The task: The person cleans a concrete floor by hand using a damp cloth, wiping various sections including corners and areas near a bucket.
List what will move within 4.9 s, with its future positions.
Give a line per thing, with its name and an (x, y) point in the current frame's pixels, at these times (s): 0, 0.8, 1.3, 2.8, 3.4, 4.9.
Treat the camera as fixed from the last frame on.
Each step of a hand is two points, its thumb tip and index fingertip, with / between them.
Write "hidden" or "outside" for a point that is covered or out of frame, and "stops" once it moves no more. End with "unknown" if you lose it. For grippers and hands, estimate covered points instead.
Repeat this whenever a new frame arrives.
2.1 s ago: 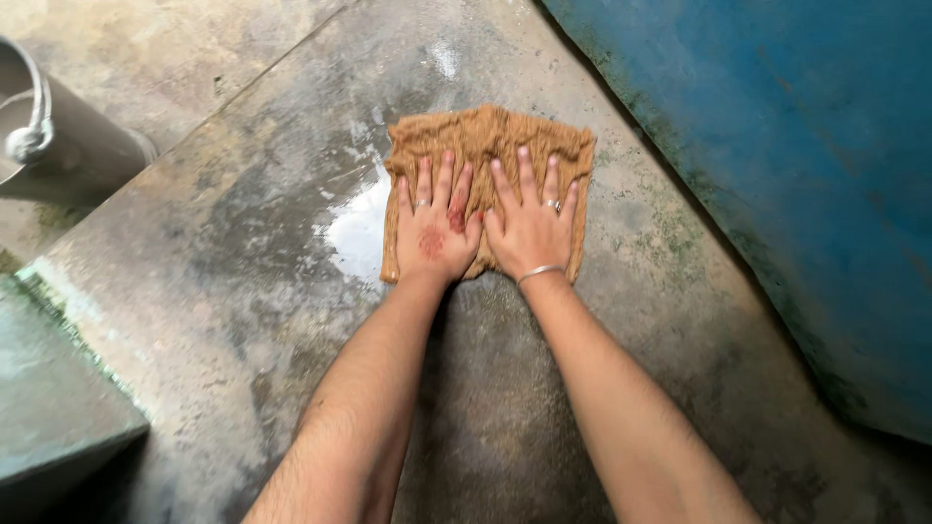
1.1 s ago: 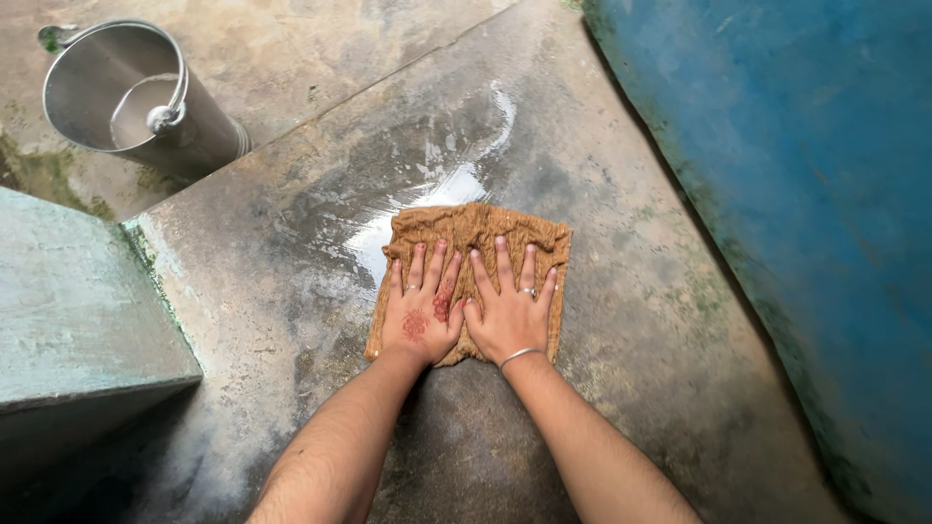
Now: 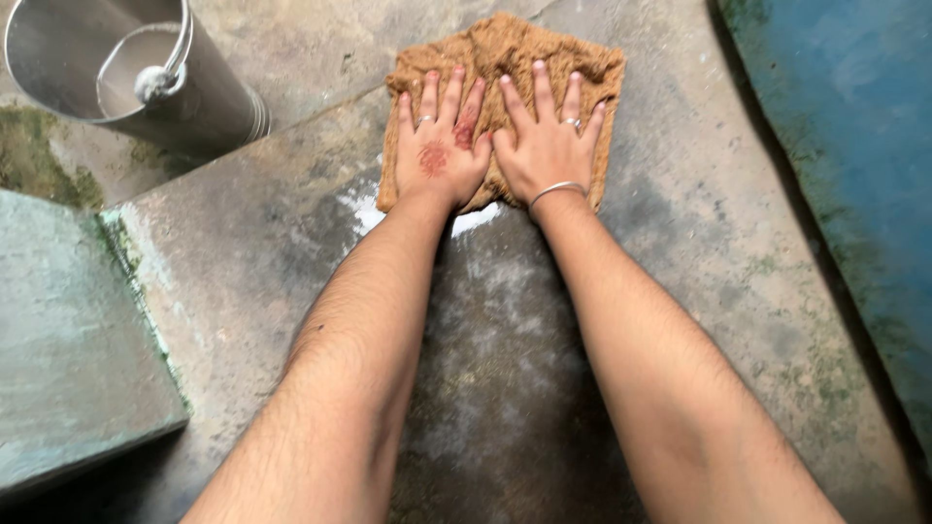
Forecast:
brown cleaning cloth: (502, 119) (478, 260) (462, 349) (410, 122) (360, 165) (594, 294)
left hand: (488, 137)/(478, 77) (466, 287)/(457, 224) (452, 377)/(445, 312) (400, 138)/(383, 79) (353, 186)/(326, 130) (587, 325)/(558, 262)
right hand: (499, 134)/(506, 79) (481, 287)/(490, 231) (468, 376)/(476, 317) (412, 131)/(413, 73) (361, 184)/(357, 127) (609, 324)/(611, 261)

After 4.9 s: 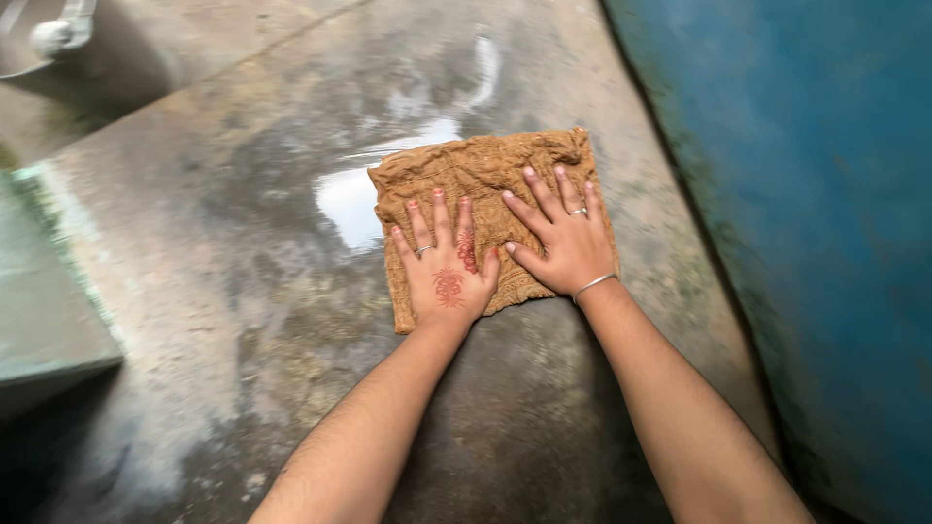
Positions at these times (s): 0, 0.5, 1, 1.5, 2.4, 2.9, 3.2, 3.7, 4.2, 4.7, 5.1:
brown cleaning cloth: (495, 223) (604, 299) (534, 326) (504, 284) (505, 272) (472, 382) (453, 473) outside outside outside (271, 455)
left hand: (493, 251)/(463, 197) (588, 328)/(591, 268) (513, 346)/(534, 298) (485, 302)/(492, 249) (487, 287)/(494, 241) (467, 401)/(455, 352) (446, 491)/(436, 446) outside outside outside (275, 472)/(232, 429)
right hand: (509, 247)/(507, 192) (608, 327)/(635, 280) (519, 348)/(555, 308) (495, 304)/(518, 256) (495, 295)/(516, 248) (474, 400)/(480, 355) (453, 490)/(462, 446) outside outside outside (278, 476)/(261, 426)

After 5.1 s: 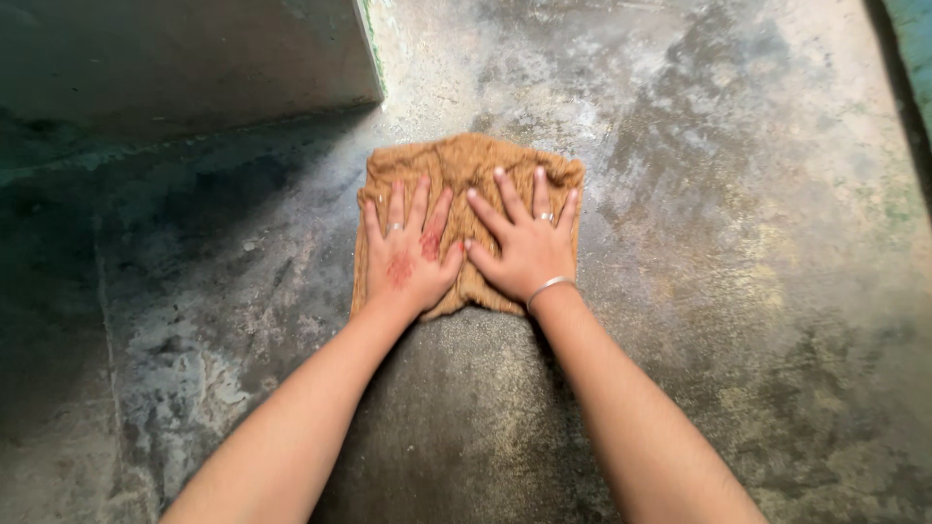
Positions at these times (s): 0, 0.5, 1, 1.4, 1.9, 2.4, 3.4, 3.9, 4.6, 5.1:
brown cleaning cloth: (467, 226) (480, 148) (480, 139) (479, 202) (479, 322) (482, 379) (484, 284) (503, 216) (748, 284) (814, 415)
left hand: (462, 246)/(446, 188) (469, 164)/(455, 108) (471, 151)/(456, 98) (472, 217)/(455, 158) (471, 339)/(456, 276) (464, 383)/(458, 330) (469, 296)/(457, 243) (500, 234)/(480, 185) (748, 304)/(744, 253) (799, 438)/(821, 392)
right hand: (469, 245)/(471, 193) (475, 161)/(484, 111) (483, 154)/(490, 114) (484, 216)/(495, 173) (485, 340)/(496, 293) (481, 406)/(496, 355) (489, 299)/(492, 248) (523, 231)/(520, 186) (763, 302)/(780, 255) (818, 437)/(862, 406)

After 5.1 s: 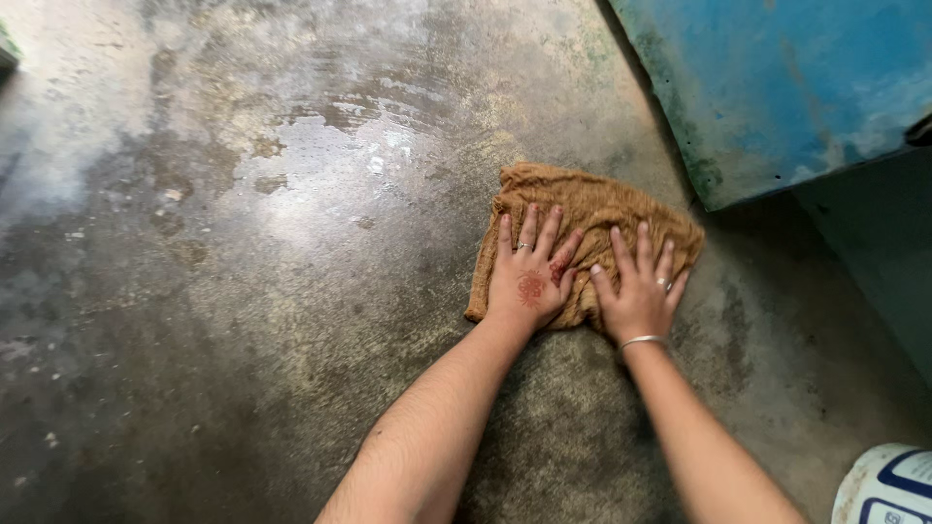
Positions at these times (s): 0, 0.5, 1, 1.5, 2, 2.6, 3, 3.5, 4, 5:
brown cleaning cloth: (582, 249) (427, 262) (155, 292) (93, 445) (72, 347) (298, 124) (477, 147) (549, 263) (388, 345) outside
left hand: (574, 272)/(578, 226) (410, 268)/(420, 224) (126, 302)/(109, 253) (99, 464)/(28, 440) (90, 365)/(20, 330) (304, 143)/(265, 98) (477, 173)/(460, 126) (540, 291)/(541, 242) (375, 378)/(384, 324) outside
right hand: (592, 266)/(617, 228) (421, 287)/(450, 242) (156, 326)/(155, 267) (118, 477)/(63, 435) (85, 368)/(41, 313) (313, 129)/(298, 76) (493, 164)/(490, 110) (558, 281)/(577, 233) (387, 380)/(416, 320) outside

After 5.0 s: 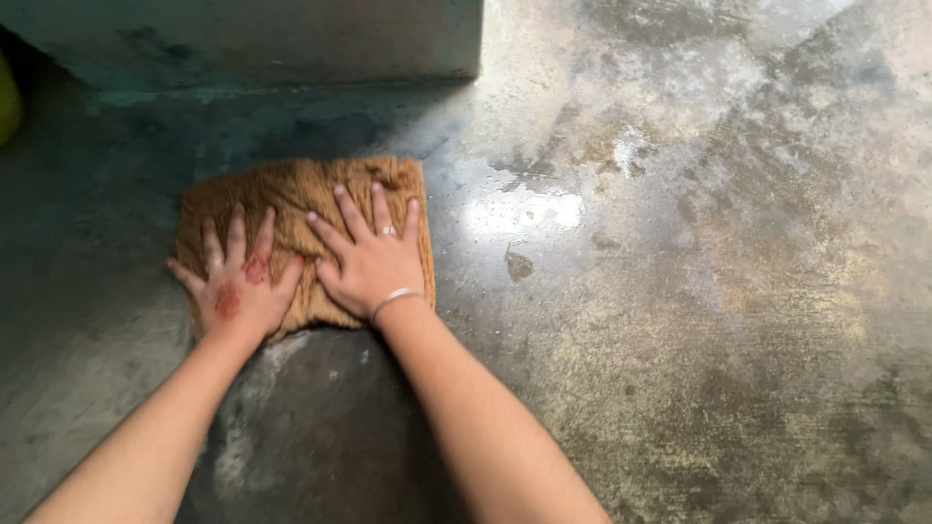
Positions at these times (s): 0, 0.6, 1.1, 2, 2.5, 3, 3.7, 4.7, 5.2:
brown cleaning cloth: (306, 245) (549, 175) (735, 266) (572, 298) (460, 309) (495, 408) (558, 273) (556, 327) (537, 383)
left hand: (303, 264)/(268, 208) (547, 197)/(523, 138) (730, 290)/(714, 229) (547, 303)/(583, 253) (439, 318)/(431, 256) (496, 425)/(471, 362) (554, 291)/(541, 229) (543, 340)/(543, 279) (521, 396)/(531, 337)
right hand: (318, 262)/(311, 211) (570, 190)/(574, 141) (742, 283)/(763, 235) (563, 317)/(613, 293) (459, 338)/(472, 289) (527, 443)/(511, 387) (565, 296)/(570, 248) (560, 346)/(578, 302) (530, 409)/(553, 360)

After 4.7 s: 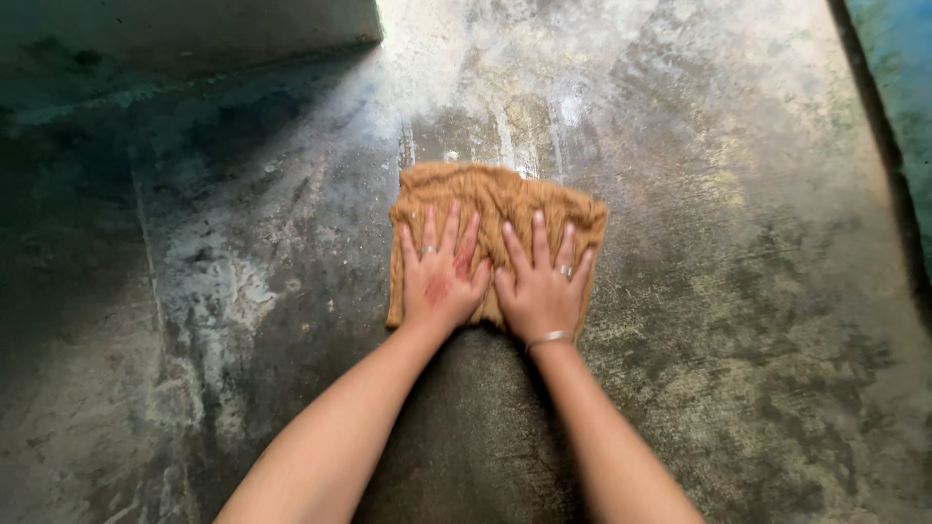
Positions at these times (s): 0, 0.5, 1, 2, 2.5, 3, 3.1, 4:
brown cleaning cloth: (495, 250) (487, 301) (486, 297) (548, 206) (653, 212) (634, 233) (639, 235) hidden
left hand: (487, 264)/(475, 211) (475, 315)/(473, 262) (475, 313)/(473, 258) (543, 222)/(532, 174) (647, 232)/(639, 183) (642, 251)/(641, 210) (654, 248)/(652, 206) unknown
right hand: (502, 266)/(510, 225) (486, 325)/(498, 279) (485, 321)/(497, 274) (565, 219)/(561, 178) (665, 231)/(671, 193) (672, 253)/(672, 237) (687, 252)/(672, 237) unknown

